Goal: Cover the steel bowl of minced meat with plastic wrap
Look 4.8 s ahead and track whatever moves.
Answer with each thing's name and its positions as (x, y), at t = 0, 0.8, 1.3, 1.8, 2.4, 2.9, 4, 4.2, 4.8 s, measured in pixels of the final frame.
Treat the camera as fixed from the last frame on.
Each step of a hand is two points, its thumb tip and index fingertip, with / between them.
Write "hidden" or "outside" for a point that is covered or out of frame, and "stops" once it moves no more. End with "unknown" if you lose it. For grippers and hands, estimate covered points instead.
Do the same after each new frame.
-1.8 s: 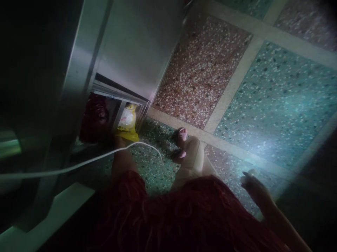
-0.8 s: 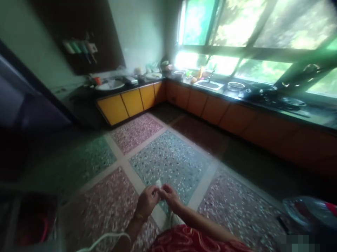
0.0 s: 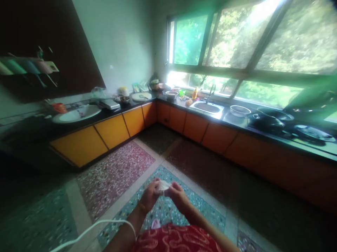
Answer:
clear plastic wrap cover: (164, 186) (170, 116) (166, 99) (169, 94) (174, 86) (173, 94) (175, 92) (175, 92) (174, 95)
left hand: (163, 186)/(162, 188) (167, 116)/(165, 120) (165, 95)/(164, 98) (166, 94)/(165, 98) (169, 85)/(169, 84) (165, 94)/(166, 93) (171, 89)/(171, 87) (171, 88)/(172, 87) (168, 92)/(168, 91)
right hand: (170, 185)/(171, 189) (171, 109)/(171, 113) (167, 97)/(166, 101) (178, 92)/(176, 92) (180, 84)/(178, 85) (179, 94)/(179, 94) (179, 96)/(179, 96) stops

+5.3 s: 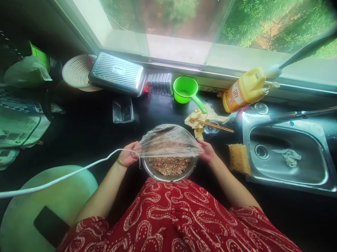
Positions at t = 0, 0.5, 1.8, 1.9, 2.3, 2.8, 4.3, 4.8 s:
right hand: (197, 141)/(193, 142) (198, 150)/(200, 150) (197, 147)/(198, 147) stops

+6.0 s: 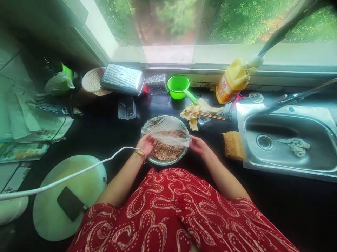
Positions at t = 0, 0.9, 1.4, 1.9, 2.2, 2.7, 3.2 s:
clear plastic wrap cover: (166, 132) (161, 137) (160, 143) (159, 144) (160, 147) (164, 142) (165, 139)
steel bowl of minced meat: (166, 141) (166, 141) (166, 141) (158, 147) (160, 150) (164, 144) (165, 142)
left hand: (150, 135)/(150, 136) (135, 136)/(133, 140) (138, 154)/(139, 157) (143, 163)/(148, 167) (152, 174)/(152, 169) (160, 172)/(157, 164) (164, 167)/(163, 168)
right hand: (188, 136)/(188, 136) (184, 145)/(185, 147) (184, 144)/(186, 150) (183, 155)/(185, 154) (184, 156)/(187, 155) (186, 145)/(188, 145) (188, 144)/(190, 145)

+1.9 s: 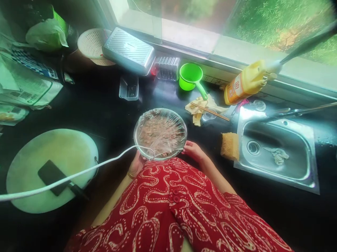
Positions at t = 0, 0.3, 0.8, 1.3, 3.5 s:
clear plastic wrap cover: (160, 133) (162, 136) (166, 132) (167, 129) (166, 132)
left hand: (141, 149)/(145, 153) (150, 161)/(150, 156) (157, 160)/(155, 152) (160, 156)/(160, 156) (143, 113)/(152, 118)
right hand: (184, 147)/(184, 147) (184, 149)/(186, 148) (186, 139)/(188, 139) (189, 138)/(190, 139) unknown

